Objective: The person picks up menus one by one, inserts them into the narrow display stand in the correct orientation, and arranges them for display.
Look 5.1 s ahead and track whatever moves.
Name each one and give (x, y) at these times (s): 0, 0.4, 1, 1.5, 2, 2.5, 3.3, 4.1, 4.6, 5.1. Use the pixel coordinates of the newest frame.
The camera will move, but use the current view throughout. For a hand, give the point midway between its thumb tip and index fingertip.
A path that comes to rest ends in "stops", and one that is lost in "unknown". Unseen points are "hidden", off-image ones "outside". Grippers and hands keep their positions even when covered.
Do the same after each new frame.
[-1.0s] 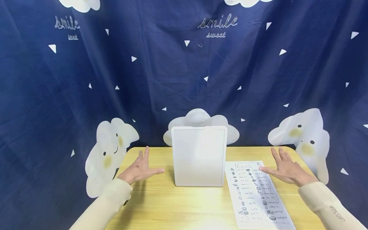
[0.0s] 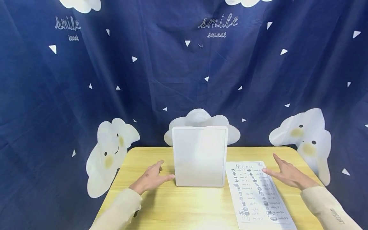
left hand: (167, 169) (174, 171) (182, 174) (190, 176) (197, 177) (201, 177) (212, 182) (217, 187) (220, 189) (224, 190)
right hand: (270, 163) (270, 164) (271, 166) (272, 167) (271, 169) (271, 169) (273, 173) (274, 177) (273, 178) (273, 179)

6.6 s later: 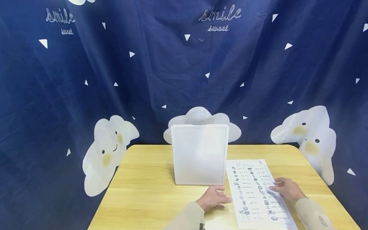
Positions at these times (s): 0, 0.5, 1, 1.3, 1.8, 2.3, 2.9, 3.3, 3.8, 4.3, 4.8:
white paper menu sheet: (258, 192) (256, 192) (254, 193) (249, 191) (247, 189) (243, 189) (240, 187) (240, 187) (241, 188) (242, 185) (246, 184)
left hand: (228, 197) (231, 197) (231, 198) (230, 196) (231, 194) (231, 197) (229, 194) (229, 195) (227, 194) (226, 188) (222, 189)
right hand: (272, 186) (272, 187) (270, 190) (267, 189) (263, 190) (259, 189) (259, 189) (258, 186) (260, 182) (261, 181) (267, 179)

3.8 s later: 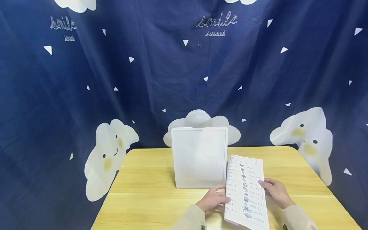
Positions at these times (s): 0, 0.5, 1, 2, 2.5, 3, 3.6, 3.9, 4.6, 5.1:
white paper menu sheet: (242, 188) (243, 186) (247, 184) (251, 183) (253, 180) (252, 173) (253, 171) (253, 169) (253, 167) (253, 163)
left hand: (228, 195) (227, 189) (223, 189) (222, 182) (223, 176) (221, 170) (220, 169) (220, 168) (218, 167) (218, 165)
right hand: (260, 182) (261, 180) (267, 179) (274, 176) (278, 175) (277, 175) (277, 173) (277, 172) (278, 169) (278, 164)

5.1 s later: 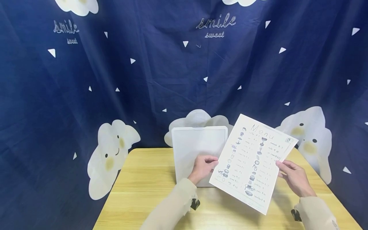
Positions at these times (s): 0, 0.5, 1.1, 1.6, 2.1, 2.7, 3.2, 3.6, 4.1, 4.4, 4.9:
white paper menu sheet: (252, 162) (251, 160) (248, 158) (247, 157) (246, 155) (243, 153) (240, 151) (238, 148) (235, 144) (232, 142) (227, 140)
left hand: (218, 163) (217, 161) (214, 162) (212, 160) (211, 158) (208, 156) (206, 155) (204, 154) (200, 150) (198, 148) (193, 144)
right hand: (277, 162) (276, 161) (275, 158) (275, 156) (275, 154) (273, 151) (271, 147) (268, 143) (264, 139) (261, 137) (255, 136)

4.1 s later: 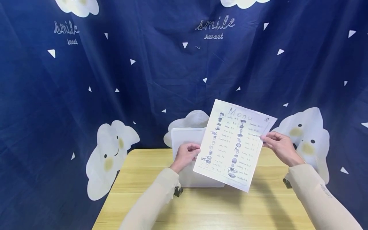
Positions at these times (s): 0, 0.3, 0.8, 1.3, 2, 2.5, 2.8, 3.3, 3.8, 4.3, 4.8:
white paper menu sheet: (233, 144) (231, 141) (226, 139) (223, 136) (221, 132) (220, 129) (219, 126) (218, 122) (216, 119) (215, 116) (216, 111)
left hand: (200, 150) (197, 147) (192, 144) (190, 141) (187, 138) (185, 134) (184, 130) (183, 126) (180, 124) (179, 121) (179, 116)
right hand: (262, 138) (259, 137) (254, 136) (250, 133) (248, 129) (248, 124) (247, 122) (245, 119) (244, 116) (243, 111) (244, 106)

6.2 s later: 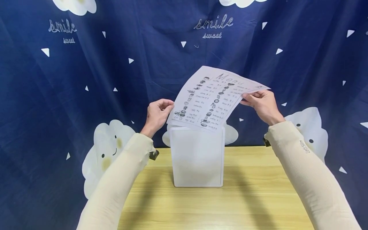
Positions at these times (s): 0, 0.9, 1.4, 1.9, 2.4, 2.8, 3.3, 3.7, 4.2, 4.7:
white paper menu sheet: (212, 98) (210, 89) (210, 86) (210, 85) (210, 86) (210, 86) (210, 85) (211, 86) (212, 84) (210, 90)
left hand: (173, 104) (171, 99) (170, 96) (170, 96) (170, 96) (170, 96) (170, 97) (171, 98) (173, 102) (173, 105)
right hand: (241, 92) (242, 85) (242, 81) (243, 79) (243, 79) (243, 78) (243, 80) (244, 81) (244, 82) (241, 81)

